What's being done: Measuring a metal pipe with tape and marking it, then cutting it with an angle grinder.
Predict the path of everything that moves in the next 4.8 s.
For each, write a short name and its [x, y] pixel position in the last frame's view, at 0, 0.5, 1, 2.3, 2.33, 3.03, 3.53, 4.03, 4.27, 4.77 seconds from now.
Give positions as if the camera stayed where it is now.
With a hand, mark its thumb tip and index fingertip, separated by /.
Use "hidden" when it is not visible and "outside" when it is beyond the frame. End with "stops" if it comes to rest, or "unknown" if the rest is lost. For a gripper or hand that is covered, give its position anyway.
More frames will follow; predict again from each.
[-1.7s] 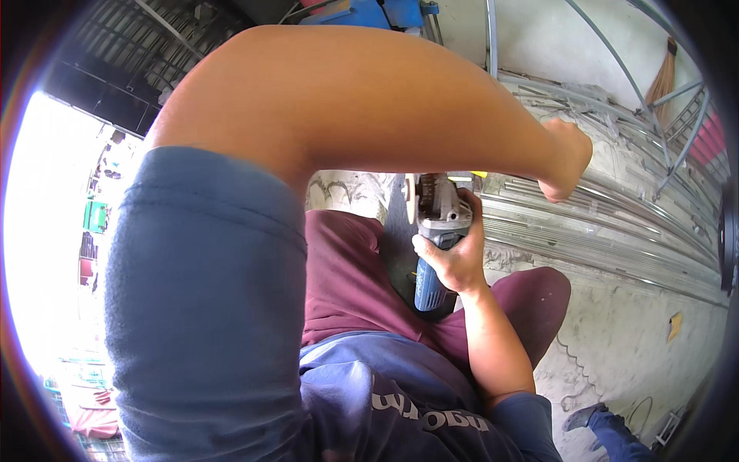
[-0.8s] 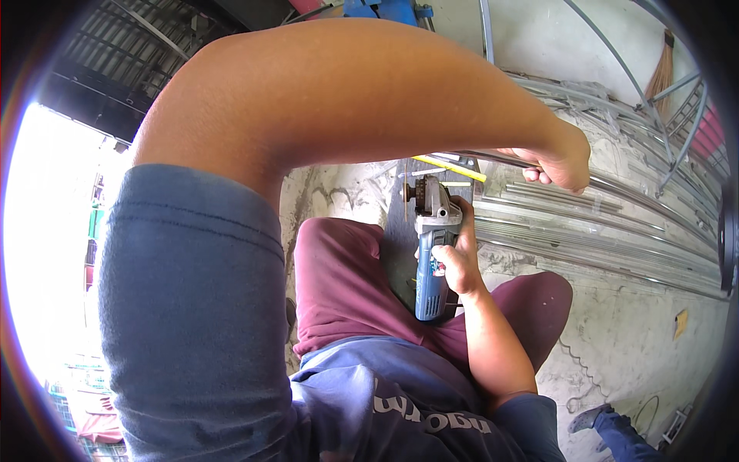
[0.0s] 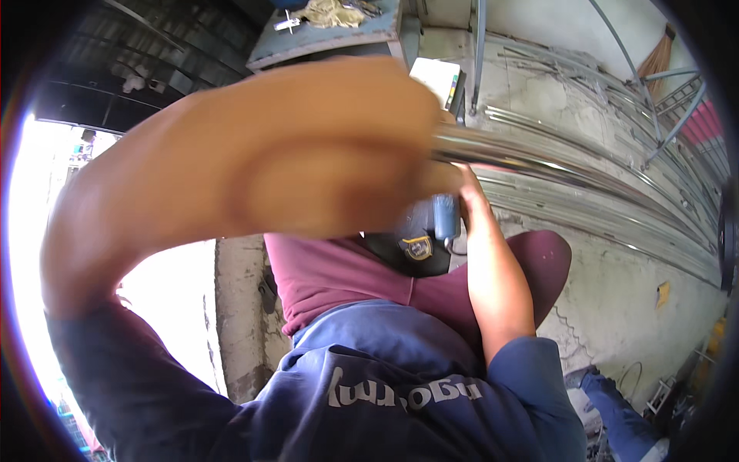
blue angle grinder: [445, 210] [398, 170] [409, 170] [413, 181] stops
long shiny steel pipe: [543, 165] [385, 202] [313, 232] [395, 232] [391, 234] [400, 246] [370, 262] [362, 260] [367, 263] [376, 258]
left hand: [458, 202]/[408, 163] [233, 206]/[217, 198] [294, 242]/[268, 226] [164, 228]/[156, 241] [172, 228]/[163, 242] [226, 220]/[225, 218] [241, 235]/[238, 232] [271, 224]/[269, 205] [286, 228]/[281, 211] [284, 225]/[284, 217]
right hand: [443, 159]/[433, 165] [409, 188]/[423, 176] [443, 196]/[447, 163] [506, 229]/[509, 228] [493, 230]/[495, 228] [436, 263]/[429, 246] [390, 273]/[387, 258] [395, 274]/[400, 254] [453, 259]/[467, 240] [504, 260]/[508, 248]

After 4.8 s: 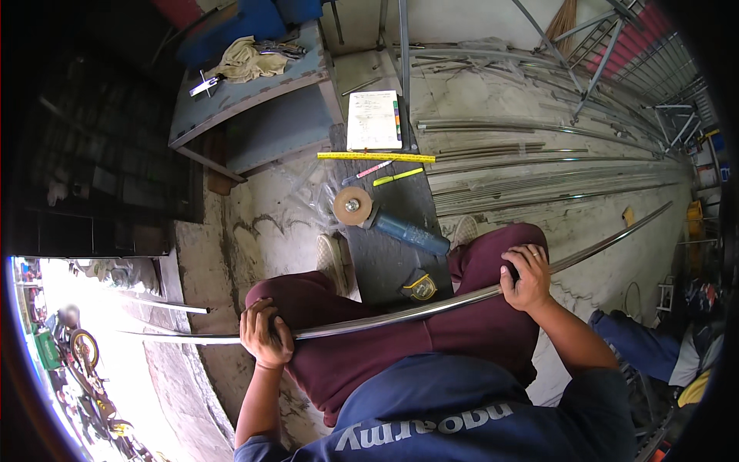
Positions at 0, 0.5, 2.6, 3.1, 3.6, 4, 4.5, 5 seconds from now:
long shiny steel pipe: [393, 318] [395, 311] [405, 308] [405, 308] [406, 309] [395, 313] [390, 316] [397, 314]
white and pink marker pen: [374, 169] [374, 169] [374, 169] [374, 169] [374, 169] [374, 169] [368, 173] [469, 158]

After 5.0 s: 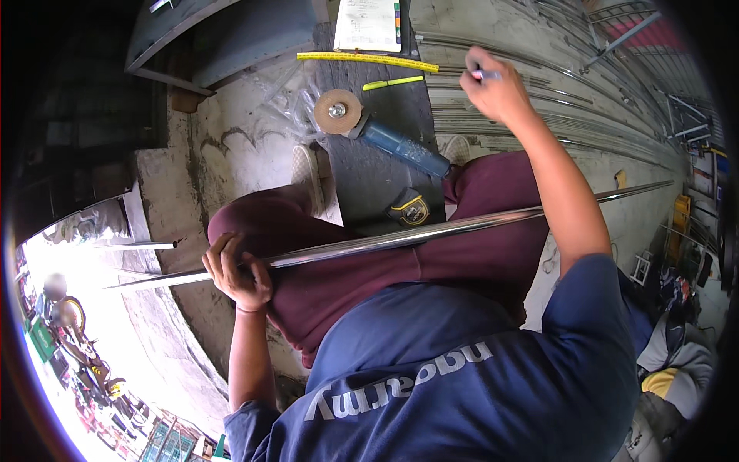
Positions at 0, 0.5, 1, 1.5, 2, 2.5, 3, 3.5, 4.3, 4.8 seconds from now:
long shiny steel pipe: [387, 241] [407, 218] [446, 211] [436, 206] [419, 210] [447, 187] [452, 205] [374, 235] [300, 218] [299, 196]
white and pink marker pen: [488, 75] [516, 239] [526, 255] [519, 251] [523, 256] [411, 240] [430, 255] [473, 255] [501, 236] [447, 262]
left hand: [248, 255]/[241, 232] [399, 210]/[389, 193] [410, 213]/[396, 193] [398, 212]/[386, 193] [261, 196]/[245, 188] [164, 247]/[153, 255] [228, 305]/[226, 316] [337, 287]/[321, 284] [198, 278]/[191, 275] [204, 258]/[192, 248]
right hand: [461, 77]/[466, 69] [495, 217]/[497, 207] [499, 228]/[511, 219] [489, 225]/[503, 215] [482, 233]/[501, 219] [397, 229]/[392, 214] [419, 251]/[413, 232] [460, 238]/[469, 217] [490, 210]/[501, 194] [429, 230]/[441, 211]

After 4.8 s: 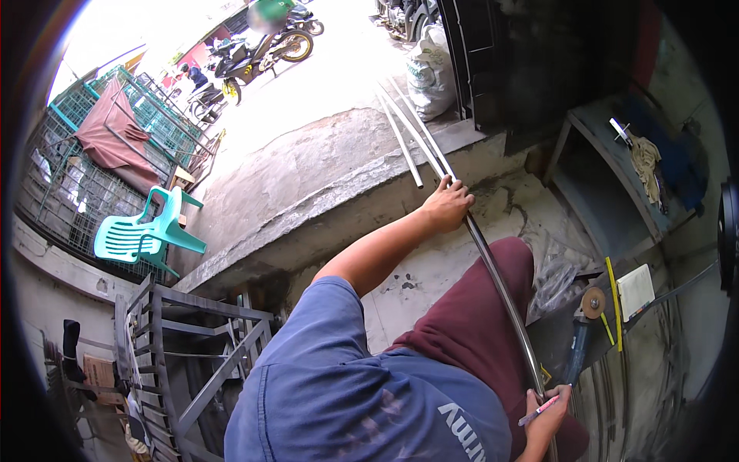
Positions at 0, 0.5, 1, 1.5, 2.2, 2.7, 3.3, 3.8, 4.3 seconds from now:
long shiny steel pipe: [502, 289] [495, 298] [506, 372] [521, 392] [511, 326] stops
white and pink marker pen: [540, 409] [539, 411] [550, 440] outside [551, 398] [593, 436] [552, 410] [577, 456] [555, 430]
black and yellow tape measure: [544, 374] [544, 374] [544, 374] [538, 382] [552, 379] [594, 428] [555, 405] [583, 442] [567, 415]
left hand: [458, 215]/[464, 203] [448, 205]/[456, 190] [520, 260]/[534, 256] [517, 381]/[541, 377] [539, 373]/[557, 346] [408, 132]/[411, 129] [496, 292]/[497, 302] [426, 147]/[429, 153] [423, 134]/[423, 141]
right hand: [531, 394]/[551, 394] [526, 395]/[542, 395] [543, 429]/[556, 432] [546, 453]/[561, 456] [511, 389]/[556, 385] [576, 432]/[593, 425] [551, 401]/[562, 402] [572, 442]/[583, 446] [561, 411]/[569, 419]

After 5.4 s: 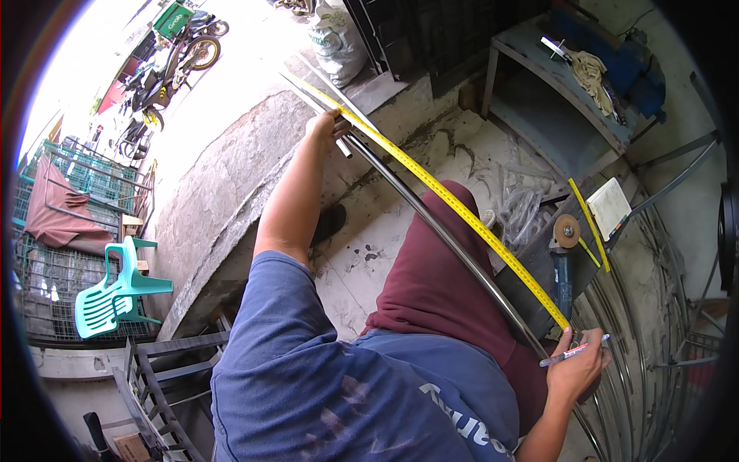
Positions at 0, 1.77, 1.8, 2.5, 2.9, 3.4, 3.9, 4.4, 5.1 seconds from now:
long shiny steel pipe: [479, 274] [479, 274] [479, 274] [498, 315] [494, 311] [522, 323] stops
white and pink marker pen: [572, 352] [583, 411] [583, 411] [585, 413] [589, 415] stops
black and yellow tape measure: [576, 340] [590, 405] [590, 404] [582, 407] [588, 408] [592, 408] [600, 403] stops
left hand: [335, 107]/[339, 114] [376, 169]/[386, 173] [377, 170]/[386, 174] [325, 98]/[334, 103] [319, 106]/[329, 108] [361, 110]/[357, 98] [481, 247]/[483, 236] [472, 247]/[471, 237] [485, 266]/[483, 257]
right hand: [572, 329]/[583, 337] [580, 400]/[590, 403] [579, 400]/[590, 403] [581, 401]/[590, 403] [584, 402]/[593, 406] stops

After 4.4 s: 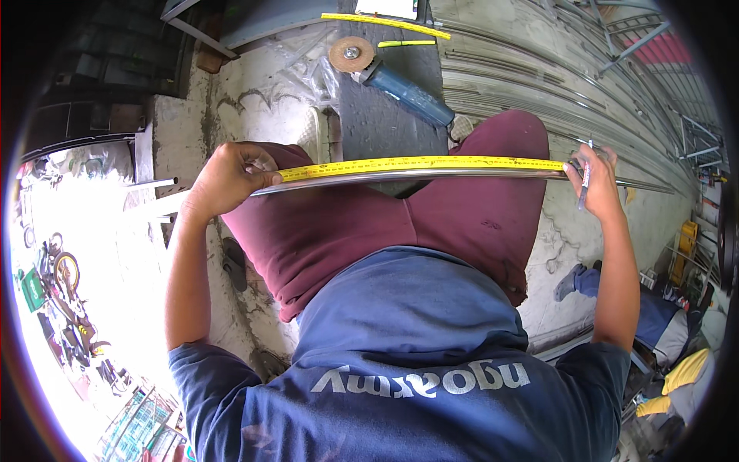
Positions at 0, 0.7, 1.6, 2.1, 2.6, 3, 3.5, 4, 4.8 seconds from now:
white and pink marker pen: [585, 178] [585, 176] [583, 177] [583, 177] [588, 180] [596, 182] [604, 180] [569, 186] [544, 196]
black and yellow tape measure: [578, 166] [578, 165] [579, 166] [575, 164] [577, 166] [582, 165] [592, 167] [566, 167] [551, 176]
left hand: [276, 177]/[270, 170] [304, 176]/[298, 169] [310, 177]/[301, 170] [312, 177]/[306, 170] [271, 182]/[267, 176] [282, 182]/[274, 176] [300, 180]/[295, 172] [303, 180]/[298, 171] [300, 180]/[301, 172]
right hand: [569, 166]/[582, 163] [568, 165]/[578, 160] [567, 165]/[580, 163] [566, 166]/[579, 162] [571, 166]/[581, 158] [579, 167]/[587, 162] [588, 167]/[596, 162] [558, 167]/[569, 162] [527, 177]/[541, 169]

